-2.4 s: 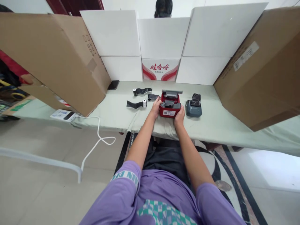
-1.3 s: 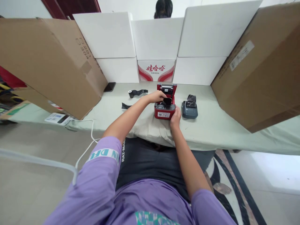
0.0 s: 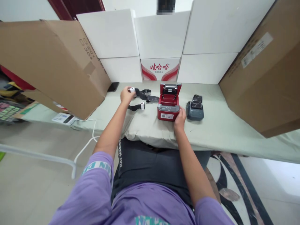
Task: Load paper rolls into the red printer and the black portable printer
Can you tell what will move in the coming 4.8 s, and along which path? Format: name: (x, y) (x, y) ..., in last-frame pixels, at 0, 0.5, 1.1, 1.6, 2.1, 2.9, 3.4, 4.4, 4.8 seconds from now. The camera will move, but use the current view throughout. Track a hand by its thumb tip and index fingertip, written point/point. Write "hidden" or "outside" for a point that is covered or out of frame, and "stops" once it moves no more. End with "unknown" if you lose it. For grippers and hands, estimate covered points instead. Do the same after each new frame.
white paper roll with black tail: (132, 91) (131, 99) hidden hidden (131, 101) stops
small paper roll with black tail: (133, 94) (133, 94) (133, 94) (138, 85) (158, 95) (167, 104) hidden hidden hidden
left hand: (135, 93)/(133, 89) (134, 102)/(131, 99) (135, 98)/(131, 94) (138, 83)/(137, 83) (164, 89)/(164, 91) (169, 104)/(169, 106) (167, 114)/(171, 110) (160, 102)/(159, 99) (159, 103)/(160, 100)
right hand: (181, 109)/(178, 106) (181, 109)/(178, 106) (181, 109)/(177, 106) (181, 109)/(177, 106) (181, 109)/(177, 106) (180, 110)/(177, 107) (187, 89)/(183, 87) (178, 102)/(176, 93) (178, 101)/(178, 94)

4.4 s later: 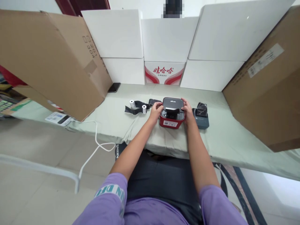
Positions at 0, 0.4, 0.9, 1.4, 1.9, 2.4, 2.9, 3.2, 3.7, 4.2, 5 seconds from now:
red printer with gray lid: (172, 114) (172, 114) (175, 103) (187, 95) stops
black portable printer: (202, 119) (202, 119) (202, 119) (202, 119) (199, 118) (170, 116) stops
left hand: (163, 107)/(163, 104) (163, 108)/(163, 104) (171, 112)/(166, 97) (184, 102)/(179, 89) (194, 129)/(192, 111) (168, 126)/(165, 110) stops

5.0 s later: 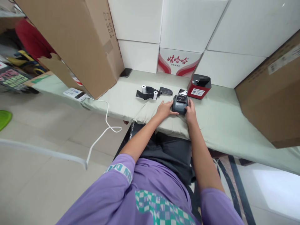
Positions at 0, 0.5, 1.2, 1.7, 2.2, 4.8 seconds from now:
right hand: (185, 107)/(188, 98) (183, 106)/(186, 98) (184, 107)/(186, 99) (184, 107)/(186, 98) (184, 105)/(186, 98) (176, 77)/(177, 72)

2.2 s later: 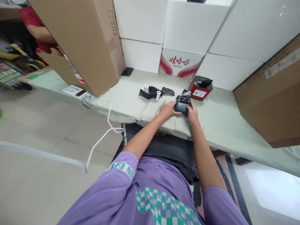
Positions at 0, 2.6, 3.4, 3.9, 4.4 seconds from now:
black paper roll with long tail: hidden (184, 74) (174, 86) (171, 91) (169, 92)
right hand: (187, 106)/(188, 99) (179, 78)/(181, 73) (171, 88)/(174, 84) (168, 94)/(170, 90) (168, 91)/(169, 89)

